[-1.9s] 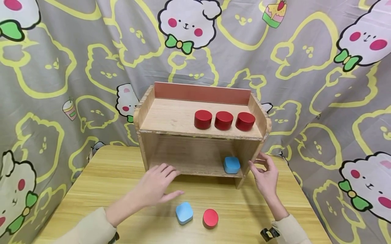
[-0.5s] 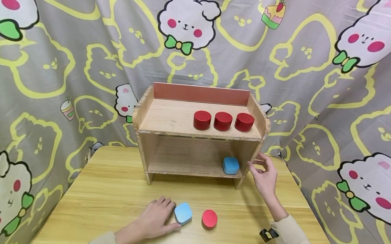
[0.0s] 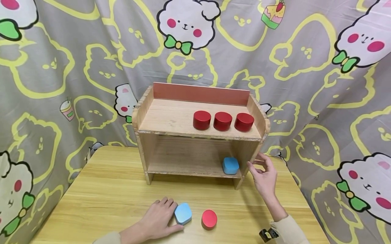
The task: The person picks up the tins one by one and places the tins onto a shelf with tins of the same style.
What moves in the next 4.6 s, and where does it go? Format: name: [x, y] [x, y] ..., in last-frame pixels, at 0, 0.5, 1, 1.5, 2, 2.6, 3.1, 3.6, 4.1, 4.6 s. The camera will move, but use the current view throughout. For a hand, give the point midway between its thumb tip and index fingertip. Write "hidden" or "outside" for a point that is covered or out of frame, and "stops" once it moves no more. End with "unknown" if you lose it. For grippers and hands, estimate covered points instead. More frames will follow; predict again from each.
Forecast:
blue rounded square tin: [183, 213] [183, 213] [183, 210] [185, 204] [189, 199] [199, 193] [207, 184] [211, 177] [212, 172] [213, 169]
left hand: [180, 219] [182, 218] [181, 214] [183, 207] [187, 203] [197, 196] [203, 188] [208, 180] [209, 175] [210, 173]

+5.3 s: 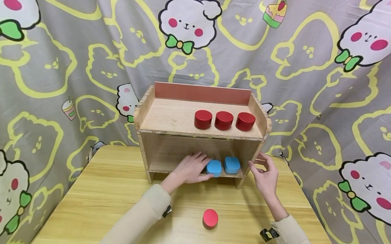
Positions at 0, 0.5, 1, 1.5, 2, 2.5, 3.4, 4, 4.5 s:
left hand: [213, 169] [215, 169] [216, 167] [215, 166] [213, 167] [204, 175] [204, 205] [208, 220] [209, 221]

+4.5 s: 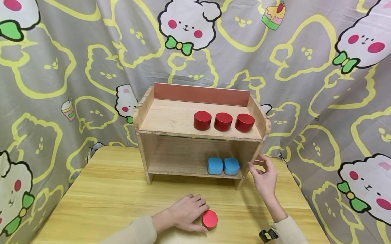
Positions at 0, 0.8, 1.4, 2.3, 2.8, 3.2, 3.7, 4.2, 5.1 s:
red round tin: [210, 220] [210, 220] [205, 218] [196, 205] [191, 196] [188, 190] [186, 181] [184, 169] [182, 137]
left hand: [208, 222] [209, 224] [204, 222] [195, 208] [190, 199] [185, 193] [184, 184] [182, 172] [181, 139]

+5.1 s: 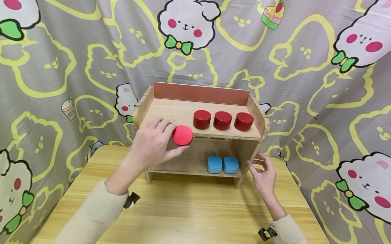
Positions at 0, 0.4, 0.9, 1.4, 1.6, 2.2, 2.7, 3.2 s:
red round tin: [182, 136] [181, 128] [180, 123] [180, 121] stops
left hand: [181, 138] [177, 130] [176, 125] [177, 122] [177, 121] [177, 120] [176, 121] [172, 127]

